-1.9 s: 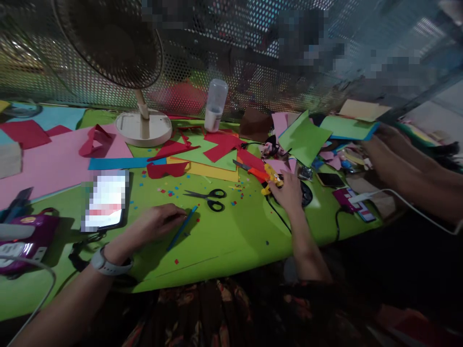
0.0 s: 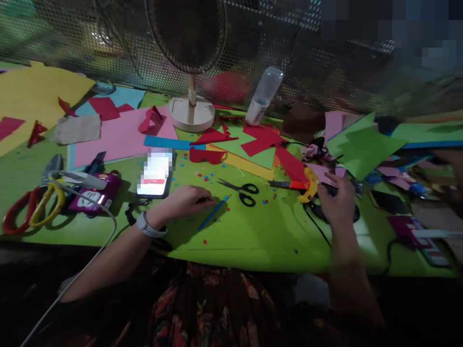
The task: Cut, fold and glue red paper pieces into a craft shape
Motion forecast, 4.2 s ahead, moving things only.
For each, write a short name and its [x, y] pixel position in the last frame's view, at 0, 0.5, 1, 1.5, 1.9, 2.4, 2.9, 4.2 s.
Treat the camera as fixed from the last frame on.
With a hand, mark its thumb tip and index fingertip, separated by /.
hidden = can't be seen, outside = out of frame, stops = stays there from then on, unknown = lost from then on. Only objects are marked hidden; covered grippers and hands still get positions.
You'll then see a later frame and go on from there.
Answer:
yellow hot glue gun: [310, 184] [306, 182] [312, 184] [311, 181] [341, 176] [294, 163] [284, 155] [269, 153]
red scalloped paper cutout: [207, 156] [207, 156] [207, 156] [207, 155] [215, 138] [233, 171] [237, 167] [214, 163]
left hand: [214, 203]/[213, 206] [209, 202]/[206, 205] [187, 162]/[188, 149] [193, 154]/[195, 149] [205, 149]/[200, 149] [217, 180]/[210, 181] [200, 158]/[204, 174] [201, 164]/[197, 161]
right hand: [321, 185]/[323, 174] [246, 182]/[243, 183] [313, 190]/[314, 205] [298, 187]/[308, 197] [323, 185]/[326, 186] [271, 171]/[269, 176] [254, 164]/[264, 166] [261, 169]/[264, 161]

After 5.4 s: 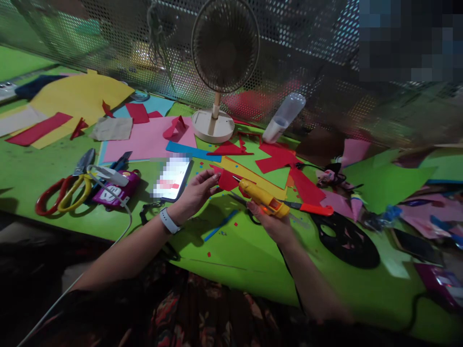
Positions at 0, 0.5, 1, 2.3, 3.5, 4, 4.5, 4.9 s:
right hand: [246, 206]/[248, 196] [244, 209]/[248, 205] [246, 206]/[246, 207] [249, 207]/[254, 212] [250, 206]/[254, 211] [248, 208]/[249, 208] [246, 210]/[249, 208] [245, 210]/[249, 212]

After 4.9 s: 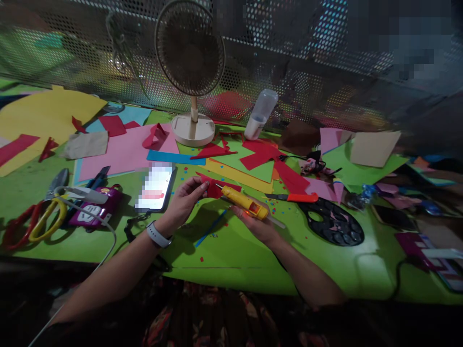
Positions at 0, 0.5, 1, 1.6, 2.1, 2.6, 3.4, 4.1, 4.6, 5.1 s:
yellow hot glue gun: [245, 202] [245, 202] [245, 203] [245, 202] [245, 203] [273, 192] [298, 208] stops
red scalloped paper cutout: [215, 188] [215, 188] [215, 189] [215, 188] [213, 186] [214, 181] [217, 185] [195, 159] stops
left hand: [208, 185]/[206, 184] [208, 186]/[206, 184] [207, 185]/[205, 184] [207, 186]/[205, 184] [203, 183]/[201, 181] [199, 178]/[195, 177] [200, 180]/[197, 178] [173, 160]/[172, 161] [177, 163]/[177, 164] [172, 160]/[172, 162]
right hand: [232, 210]/[237, 211] [233, 210]/[235, 209] [232, 209]/[233, 205] [232, 210]/[234, 207] [233, 209]/[237, 209] [261, 200]/[261, 197] [300, 218]/[302, 202] [244, 222]/[242, 212] [245, 211]/[246, 203] [242, 208]/[246, 204]

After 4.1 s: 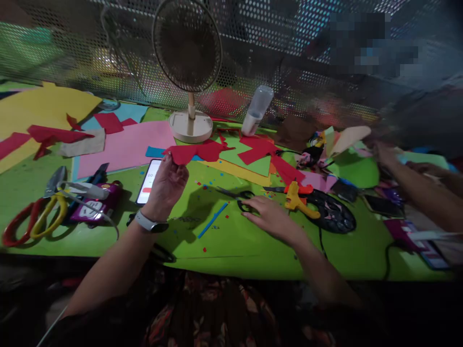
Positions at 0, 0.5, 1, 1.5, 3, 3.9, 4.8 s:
red scalloped paper cutout: [195, 152] [198, 153] [196, 154] [192, 151] [281, 222] [283, 220] [285, 226]
small black scissors: [239, 198] [238, 196] [238, 194] [239, 187] hidden [233, 177] [233, 177]
left hand: [173, 153]/[173, 155] [178, 157]/[177, 158] [173, 154]/[172, 155] [168, 152]/[167, 153] [254, 199]/[253, 195] [263, 203]/[260, 199] [259, 203]/[255, 198]
right hand: [244, 213]/[241, 204] [244, 203]/[245, 195] [241, 200]/[245, 196] [241, 191]/[241, 190] unknown

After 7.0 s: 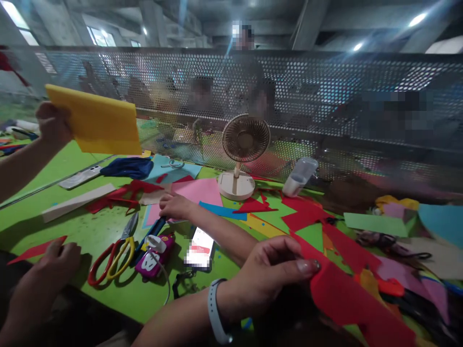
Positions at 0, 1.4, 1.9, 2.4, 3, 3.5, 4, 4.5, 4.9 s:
red scalloped paper cutout: [351, 299] outside outside outside [288, 242] [262, 230] [250, 220] stops
left hand: [315, 267]/[308, 262] outside [355, 326]/[349, 321] [355, 323]/[345, 318] [270, 239]/[263, 236] [248, 224]/[244, 225] [233, 214]/[234, 216] stops
right hand: [167, 219]/[164, 218] [174, 225]/[161, 220] [403, 249]/[399, 256] unknown

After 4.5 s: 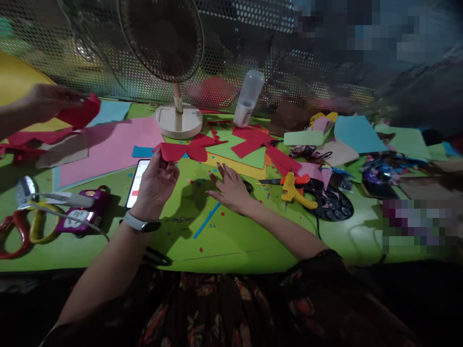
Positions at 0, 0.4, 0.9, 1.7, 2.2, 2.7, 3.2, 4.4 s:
red scalloped paper cutout: [182, 151] [181, 151] [182, 153] [183, 158] [184, 158] [199, 168] [208, 176] [202, 175]
left hand: [161, 151]/[159, 152] [161, 152]/[158, 153] [161, 151]/[161, 152] [164, 155]/[165, 156] [166, 156]/[166, 158] [188, 167]/[186, 168] [198, 176]/[196, 175] [198, 175]/[197, 173]
right hand: [207, 194]/[209, 174] [202, 194]/[205, 176] [196, 199]/[195, 178] [200, 195]/[200, 177] [232, 157]/[220, 163] [238, 153]/[221, 155] [226, 168]/[207, 162] [211, 186]/[203, 165]

